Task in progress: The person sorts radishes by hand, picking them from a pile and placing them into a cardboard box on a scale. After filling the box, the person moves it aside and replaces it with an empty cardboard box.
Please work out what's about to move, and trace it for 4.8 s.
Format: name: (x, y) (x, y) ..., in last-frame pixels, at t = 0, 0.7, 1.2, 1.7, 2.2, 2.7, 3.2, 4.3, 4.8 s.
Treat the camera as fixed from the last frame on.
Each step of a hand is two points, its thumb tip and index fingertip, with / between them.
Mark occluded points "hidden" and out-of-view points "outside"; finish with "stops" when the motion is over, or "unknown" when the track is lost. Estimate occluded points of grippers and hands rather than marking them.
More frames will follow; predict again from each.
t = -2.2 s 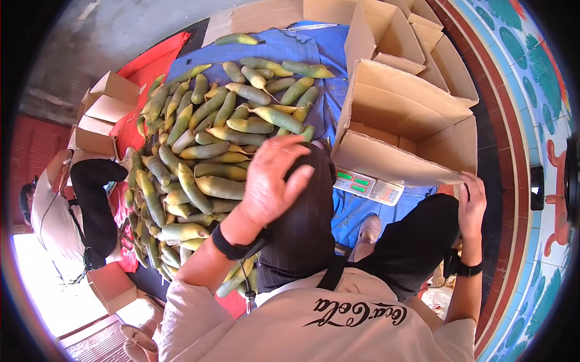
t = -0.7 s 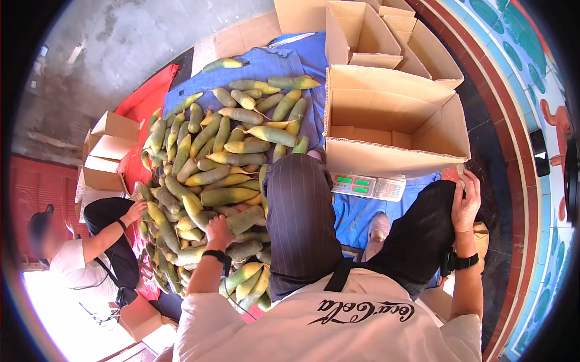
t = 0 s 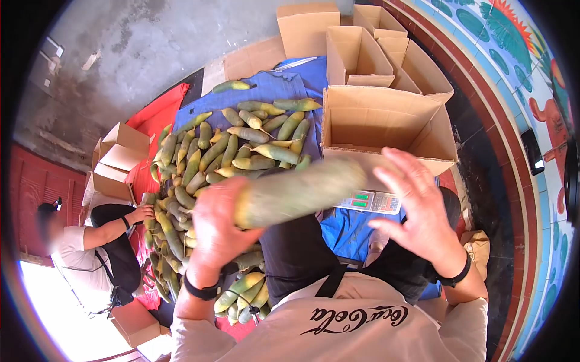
thick green radish: (299, 192) (405, 123) (369, 151) (376, 159) stops
green radish with yellow tip: (231, 206) (231, 206) (231, 206) (231, 206) (231, 206) (231, 195) (218, 206) (403, 135) (387, 155)
left hand: (258, 220)/(244, 181) (339, 170)/(340, 149) (332, 168)/(338, 165) (333, 164)/(340, 159) (222, 189)/(214, 181) (223, 225)/(216, 209) (207, 222)/(202, 221) (341, 173)/(338, 149) (343, 175)/(336, 149)
right hand: (378, 219)/(380, 171) (423, 137)/(427, 120) (385, 156)/(384, 147) (374, 143)/(376, 140) (453, 180)/(452, 166) (447, 186)/(452, 166) (449, 190)/(455, 170) (420, 141)/(428, 125) (418, 151)/(418, 152)

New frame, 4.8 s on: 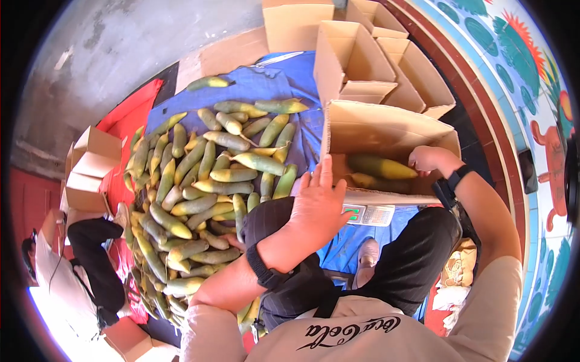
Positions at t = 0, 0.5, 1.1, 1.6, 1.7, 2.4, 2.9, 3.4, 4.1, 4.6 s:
long light green radish: (240, 215) (240, 215) (240, 215) (260, 222) (262, 222) (455, 240) (470, 223) (406, 164) (398, 171) (391, 170)
left hand: (347, 212)/(339, 181) (298, 189)/(288, 158) (262, 254)/(256, 253) (255, 241)/(256, 245) (247, 243)/(247, 247) (344, 288)/(325, 250) (359, 234)/(353, 195) (357, 225)/(348, 183) (356, 222)/(346, 184) (230, 233)/(228, 230)
right hand: (419, 171)/(418, 171) (455, 192)/(454, 181) (450, 218)/(451, 212) (450, 218)/(451, 212) (450, 219)/(451, 214) (472, 247)/(485, 214) (496, 227)/(487, 213) (424, 159)/(429, 148) (425, 177)/(422, 167) (457, 218)/(457, 214)

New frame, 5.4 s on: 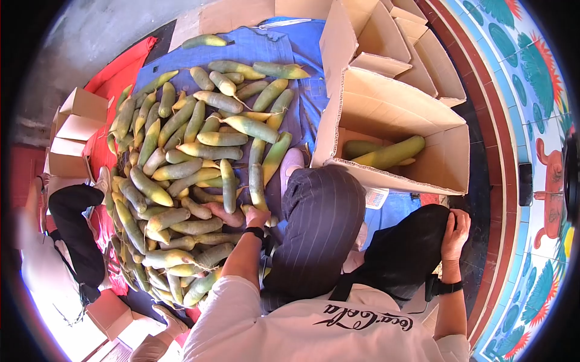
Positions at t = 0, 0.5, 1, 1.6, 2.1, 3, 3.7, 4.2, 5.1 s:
slender green and yellow radish: (257, 187) (251, 175) (404, 254) (420, 143) (386, 132) stops
short dark green radish: (228, 186) (228, 186) (228, 186) (228, 186) (228, 186) (228, 181) (261, 118) (453, 133) (469, 199)
left hand: (269, 214)/(254, 210) (240, 209)/(241, 204) (355, 280)/(360, 241) (367, 232)/(374, 186) (368, 237)/(382, 207) (243, 215)/(238, 200) (243, 145)/(245, 135) (327, 150)/(328, 115) (435, 147)/(428, 137)
right hand: (453, 214)/(454, 211) (454, 213)/(456, 207) (429, 263)/(462, 230) (445, 151)/(451, 135) (447, 156)/(446, 147) (455, 214)/(455, 210) (453, 215)/(455, 212) (456, 220)/(459, 218) (456, 222)/(459, 221)

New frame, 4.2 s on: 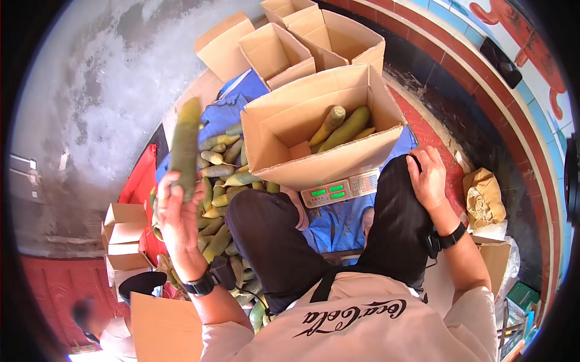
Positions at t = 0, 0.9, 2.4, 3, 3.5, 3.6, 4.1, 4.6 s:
short dark green radish: (185, 149) (345, 138) (345, 138) (345, 138) (345, 138) (345, 138) hidden hidden
dark green radish with yellow tip: hidden hidden (199, 247) (301, 119) (319, 131) stops
left hand: (178, 185)/(178, 171) (297, 122)/(301, 116) (178, 250)/(165, 243) (307, 119)/(308, 97) (311, 113)/(312, 96) (258, 126)/(259, 112) (224, 262)/(211, 260) (234, 259)/(218, 259)

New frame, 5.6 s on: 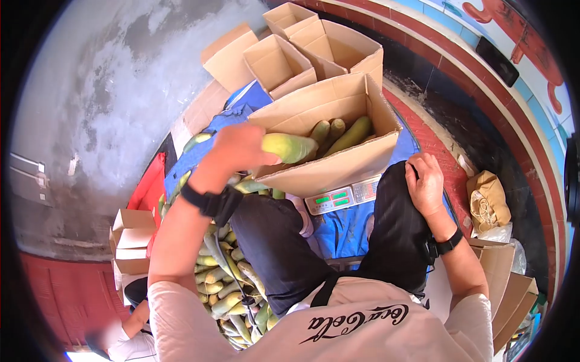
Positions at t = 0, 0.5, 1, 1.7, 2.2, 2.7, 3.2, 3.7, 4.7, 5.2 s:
fat green and yellow radish: (288, 148) (316, 143) stops
grey-green radish with yellow tip: hidden hidden hidden (293, 213) (295, 217) (240, 221) (186, 148) (282, 132) hidden hidden
left hand: (274, 160)/(258, 144) (319, 116)/(314, 117) (220, 200)/(220, 198) (292, 243)/(285, 238) (291, 243)/(286, 244) (226, 211)/(227, 221) (127, 140)/(135, 161) (252, 102)/(248, 118) (255, 133)/(263, 129) (239, 244)/(236, 240)

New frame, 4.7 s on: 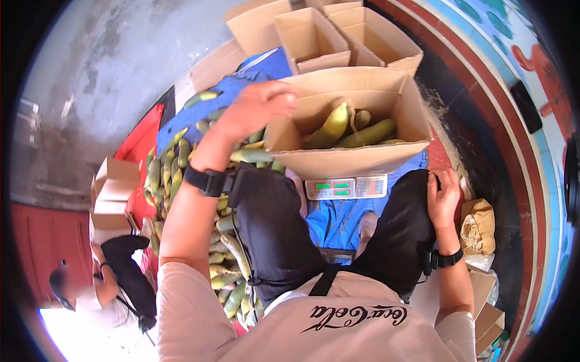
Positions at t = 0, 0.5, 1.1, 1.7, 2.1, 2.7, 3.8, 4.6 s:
large green radish with root: (238, 215) (238, 215) (240, 220) (230, 242) (192, 193) (349, 120) (358, 127) (358, 127)
empty cardboard box: (471, 290) (471, 290) (471, 290) (471, 290) (471, 290) (471, 290) (471, 290) (452, 307)
left hand: (291, 101)/(297, 99) (228, 215)/(225, 211) (232, 233)/(227, 221) (228, 235)/(227, 242) (161, 227)/(167, 218) (328, 114)/(313, 112) (261, 155)/(261, 141) (275, 179)/(271, 163)
right hand: (434, 176)/(435, 174) (432, 172)/(431, 170) (427, 168)/(427, 166) (431, 174)/(432, 172) (433, 176)/(435, 175) (438, 179)/(439, 178) (434, 176)/(436, 175) (476, 271)/(482, 268)

